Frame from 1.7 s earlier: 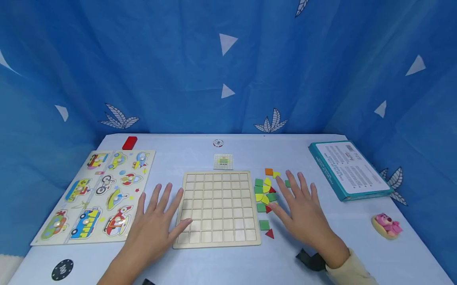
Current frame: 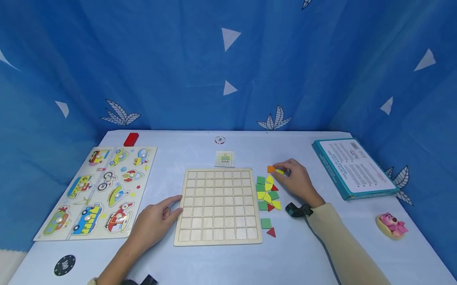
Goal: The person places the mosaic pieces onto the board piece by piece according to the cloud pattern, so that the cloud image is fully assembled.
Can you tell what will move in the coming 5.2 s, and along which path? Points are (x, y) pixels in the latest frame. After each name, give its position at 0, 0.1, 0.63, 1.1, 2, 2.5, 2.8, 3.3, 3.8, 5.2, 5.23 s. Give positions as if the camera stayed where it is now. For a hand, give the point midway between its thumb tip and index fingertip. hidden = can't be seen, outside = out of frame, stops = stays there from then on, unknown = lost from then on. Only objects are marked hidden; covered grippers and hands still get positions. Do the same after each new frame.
orange square tile: (271, 169) (272, 169) (271, 168) (268, 168) (238, 169) (223, 177) (221, 181) stops
right hand: (273, 172) (274, 172) (273, 170) (269, 170) (238, 172) (224, 179) (221, 182) (219, 184) (220, 184) (285, 177) (285, 178)

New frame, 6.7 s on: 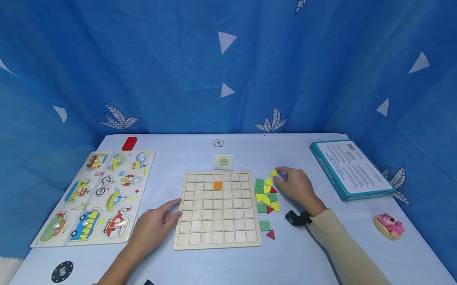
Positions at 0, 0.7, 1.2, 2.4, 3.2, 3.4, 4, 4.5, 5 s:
yellow quarter-circle tile: (274, 173) (272, 173) (268, 174) (228, 184) stops
right hand: (276, 176) (272, 176) (267, 176) (224, 188) (224, 188) (225, 189) (248, 172) (275, 202) (278, 211)

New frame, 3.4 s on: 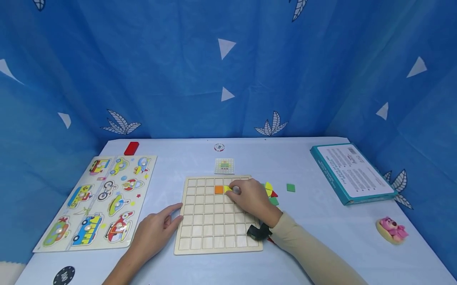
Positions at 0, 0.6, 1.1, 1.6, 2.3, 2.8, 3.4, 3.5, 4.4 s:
right hand: (226, 193) (249, 176) (276, 205) (279, 215) (279, 216) (279, 213) (280, 215) (280, 216) (269, 212)

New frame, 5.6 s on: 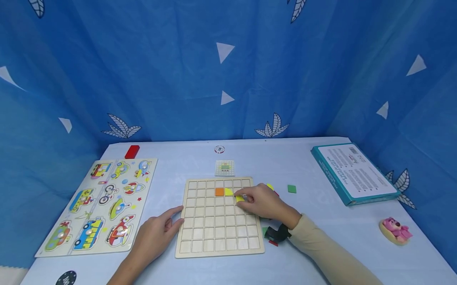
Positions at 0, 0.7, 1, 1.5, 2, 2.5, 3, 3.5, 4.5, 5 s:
yellow quarter-circle tile: (268, 206) (268, 206) (268, 206) (268, 206) (268, 206) (268, 206) (269, 206) (270, 206) (269, 206) (248, 210)
right hand: (234, 203) (236, 202) (236, 203) (262, 187) (272, 205) (269, 209) (270, 211) (270, 210) (270, 211) (249, 215)

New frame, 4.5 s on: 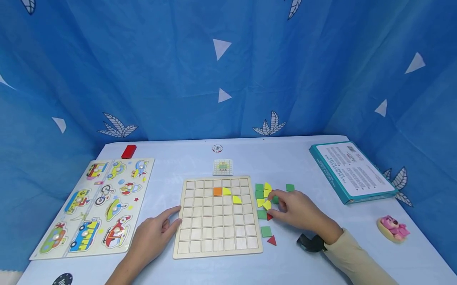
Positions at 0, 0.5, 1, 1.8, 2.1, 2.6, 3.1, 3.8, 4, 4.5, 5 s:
yellow quarter-circle tile: (267, 205) (246, 210) (240, 210) stops
right hand: (268, 210) (247, 215) (240, 215) (242, 209) (243, 209) (243, 208) (256, 193) (268, 186) stops

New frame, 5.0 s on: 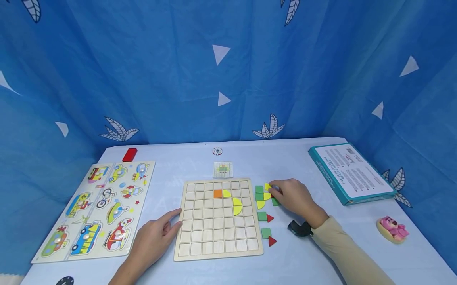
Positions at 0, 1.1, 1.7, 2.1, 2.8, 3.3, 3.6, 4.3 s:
yellow quarter-circle tile: (268, 187) (266, 184) (240, 189) (218, 191) (207, 194) stops
right hand: (269, 190) (265, 187) (238, 193) (216, 195) (205, 197) (205, 198) (209, 195) (260, 183)

